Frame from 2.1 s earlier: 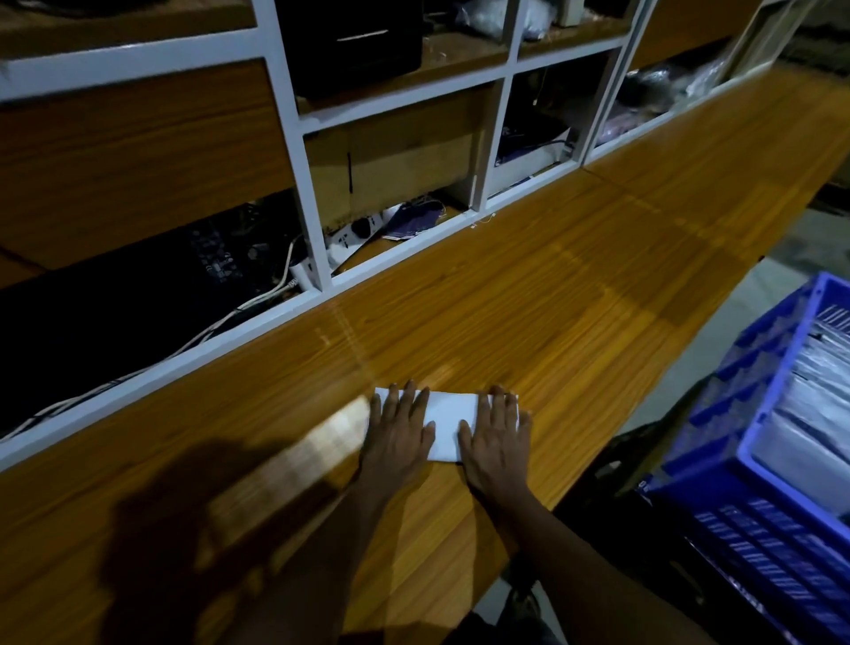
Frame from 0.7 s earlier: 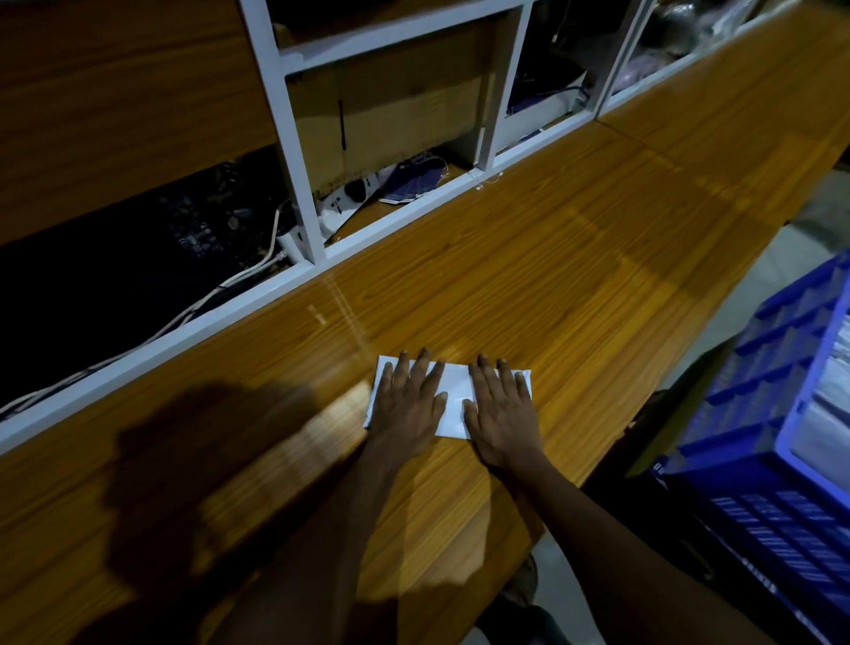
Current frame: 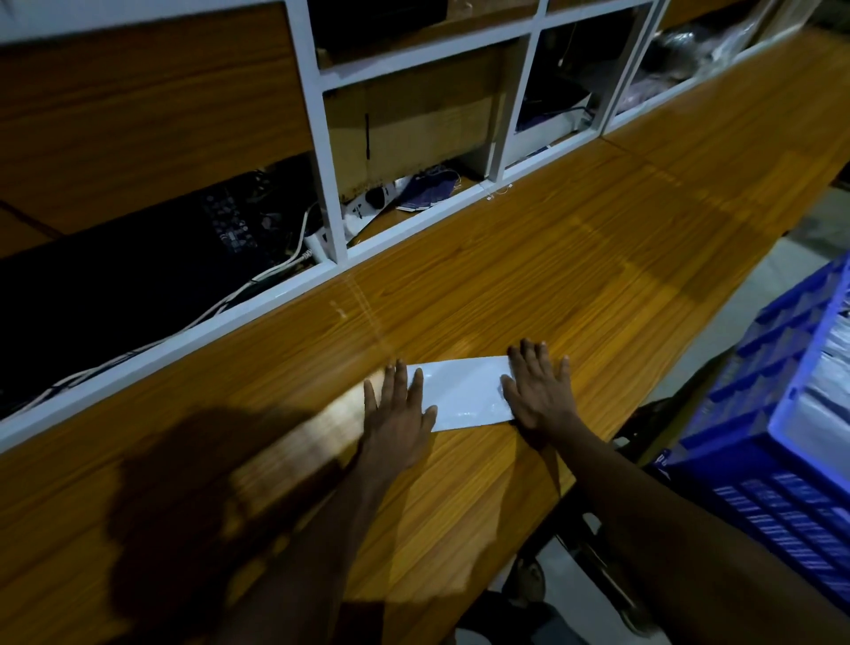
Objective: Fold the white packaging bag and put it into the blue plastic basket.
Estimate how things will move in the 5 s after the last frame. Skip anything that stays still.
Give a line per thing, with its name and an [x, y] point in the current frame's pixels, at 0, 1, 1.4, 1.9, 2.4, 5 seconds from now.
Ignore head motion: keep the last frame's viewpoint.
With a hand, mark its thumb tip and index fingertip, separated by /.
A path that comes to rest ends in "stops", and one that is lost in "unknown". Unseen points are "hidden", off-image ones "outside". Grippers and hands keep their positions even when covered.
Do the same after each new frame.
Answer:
white packaging bag: [454, 395] [465, 392] [464, 388] [474, 380] [473, 381] [462, 377]
left hand: [428, 410]/[412, 382] [440, 383]/[421, 352] [442, 376]/[429, 345] [489, 371]/[494, 339] [504, 379]/[489, 356] [427, 373]/[419, 340]
right hand: [507, 374]/[517, 348] [483, 370]/[500, 354] [505, 372]/[519, 350] [516, 381]/[528, 357] [516, 381]/[528, 357] [512, 356]/[519, 335]

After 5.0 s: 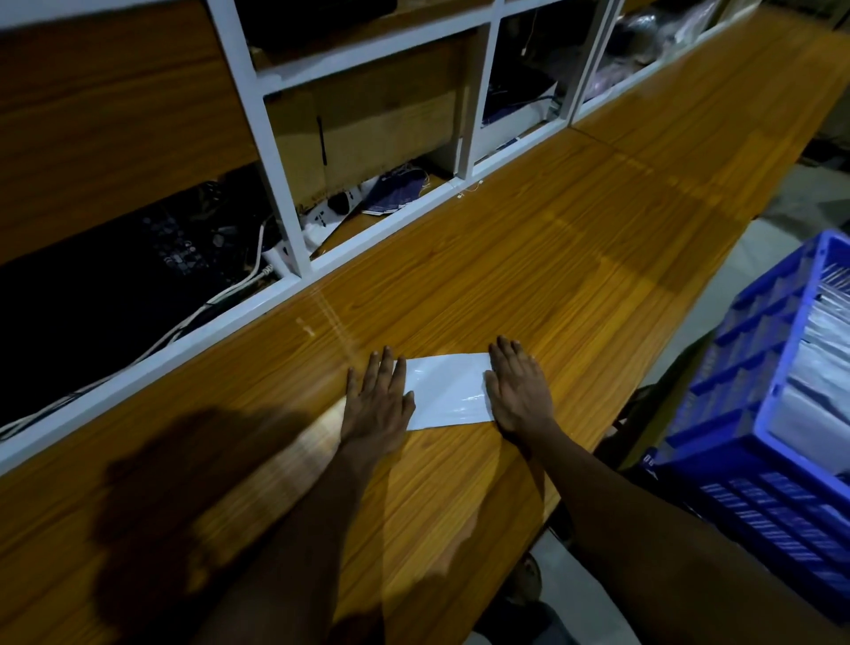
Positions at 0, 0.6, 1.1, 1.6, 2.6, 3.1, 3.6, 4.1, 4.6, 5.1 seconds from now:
white packaging bag: [441, 391] [455, 385] [456, 384] [453, 384] [457, 383] [460, 378] [473, 362] [602, 323] outside [834, 425]
left hand: [403, 391]/[394, 355] [416, 386]/[401, 356] [451, 397]/[449, 363] [403, 390]/[394, 360] [434, 421]/[432, 397] [434, 427]/[435, 414] [438, 392]/[441, 378] [594, 277]/[575, 280] outside [839, 390]/[813, 389]
right hand: [491, 367]/[498, 342] [509, 383]/[527, 357] [459, 395]/[464, 369] [513, 388]/[521, 356] [497, 411]/[499, 397] [493, 416]/[498, 400] [508, 373]/[512, 361] [660, 283]/[647, 302] outside outside

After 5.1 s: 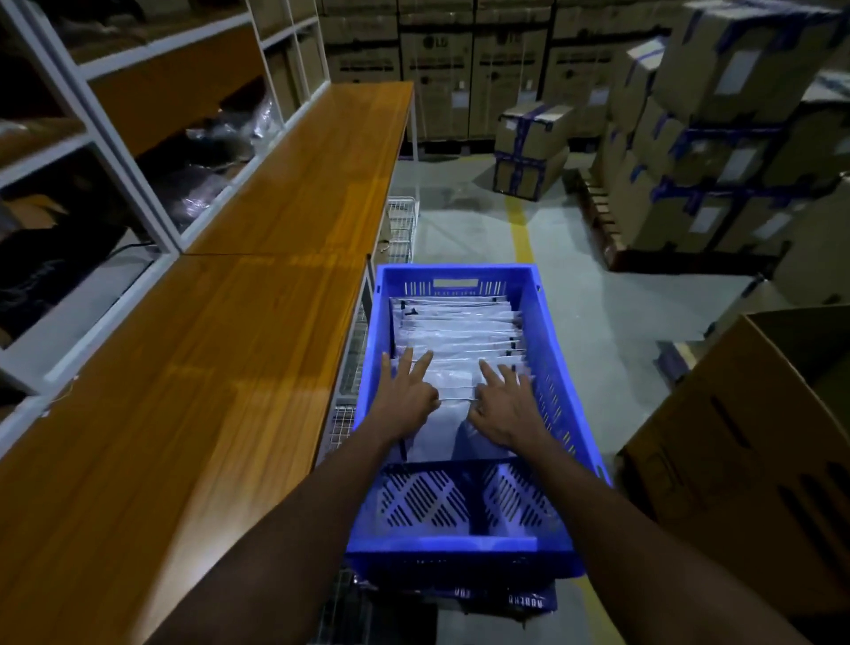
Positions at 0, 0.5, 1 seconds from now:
white packaging bag: [454, 426] [454, 417] [455, 402]
left hand: [437, 399]/[429, 404] [439, 443]/[446, 365] [430, 416]/[433, 348]
right hand: [471, 416]/[487, 413] [465, 443]/[469, 375] [467, 420]/[469, 351]

